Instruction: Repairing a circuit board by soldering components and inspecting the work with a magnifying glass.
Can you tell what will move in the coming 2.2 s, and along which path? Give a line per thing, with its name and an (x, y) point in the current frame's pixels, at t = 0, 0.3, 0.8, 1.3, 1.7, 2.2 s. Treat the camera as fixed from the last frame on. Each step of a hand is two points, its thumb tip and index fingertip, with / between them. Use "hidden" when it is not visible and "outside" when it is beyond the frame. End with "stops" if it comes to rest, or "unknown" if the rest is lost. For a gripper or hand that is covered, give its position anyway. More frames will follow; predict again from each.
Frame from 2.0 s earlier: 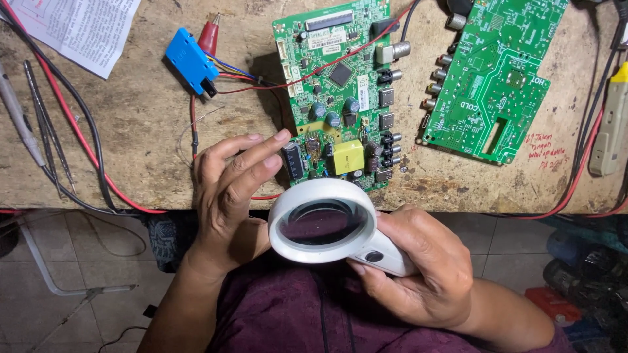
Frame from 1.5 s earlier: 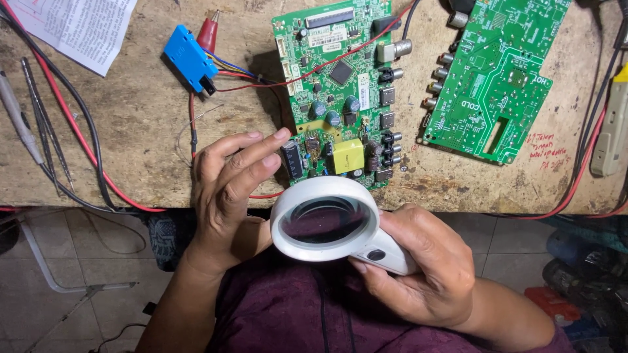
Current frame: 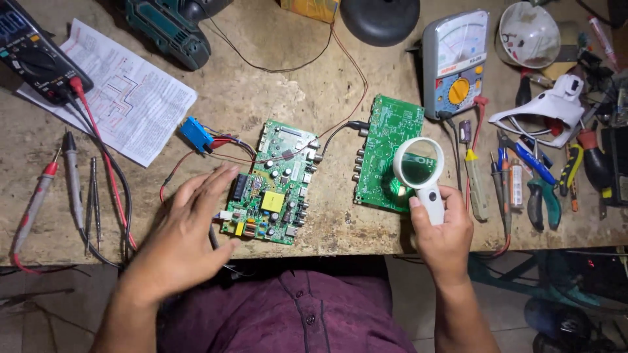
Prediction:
white magnifying glass: (424, 178) (370, 177) (387, 181) (421, 192) (351, 195) (370, 231)
circuit board with yellow transformer: (276, 183) (276, 184) (263, 192) (279, 210) (274, 210) (279, 212)
flat green notched circuit board: (390, 149) (390, 149) (403, 134) stops
blue module with wires and red clip: (196, 135) (196, 135) (200, 130) (236, 127) (239, 123) (258, 121)
left hand: (239, 245)/(232, 168) (306, 235)/(244, 195) (274, 241)/(204, 184) (269, 260)/(246, 202) (262, 261)/(229, 195) (265, 265)/(241, 196)
right hand: (415, 201)/(431, 195) (370, 196)/(390, 188) (396, 192)/(412, 190) (413, 204)/(436, 204) (360, 213)/(363, 193) (376, 252)/(383, 238)

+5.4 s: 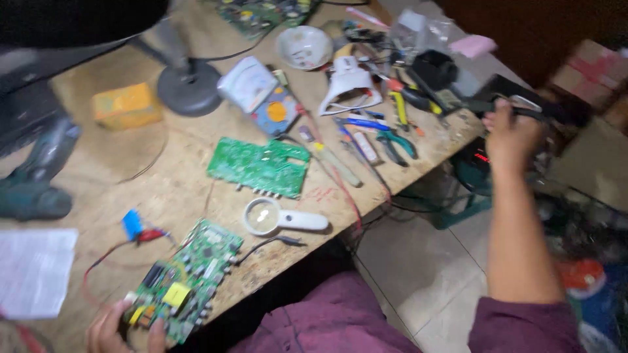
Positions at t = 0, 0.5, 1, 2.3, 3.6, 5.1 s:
soldering iron: (510, 108) hidden hidden (223, 246) (219, 248) (215, 249)
left hand: (163, 309)/(128, 296) outside (85, 340)/(69, 336) (146, 290)/(139, 275) (142, 282)/(142, 282) (144, 282)/(146, 286)

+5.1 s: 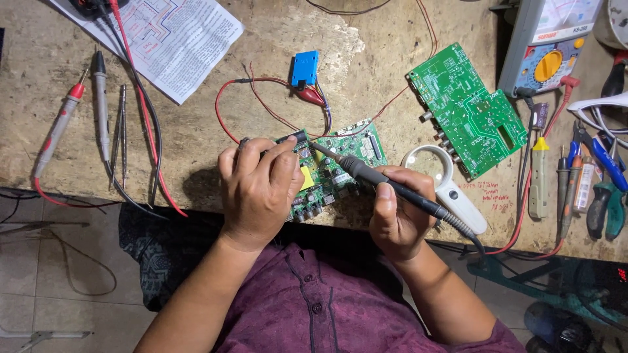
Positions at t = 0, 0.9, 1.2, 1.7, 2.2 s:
soldering iron: (385, 182) (348, 214) stops
right hand: (386, 183)/(390, 176) (346, 226)/(338, 210) (339, 226)/(334, 209) stops

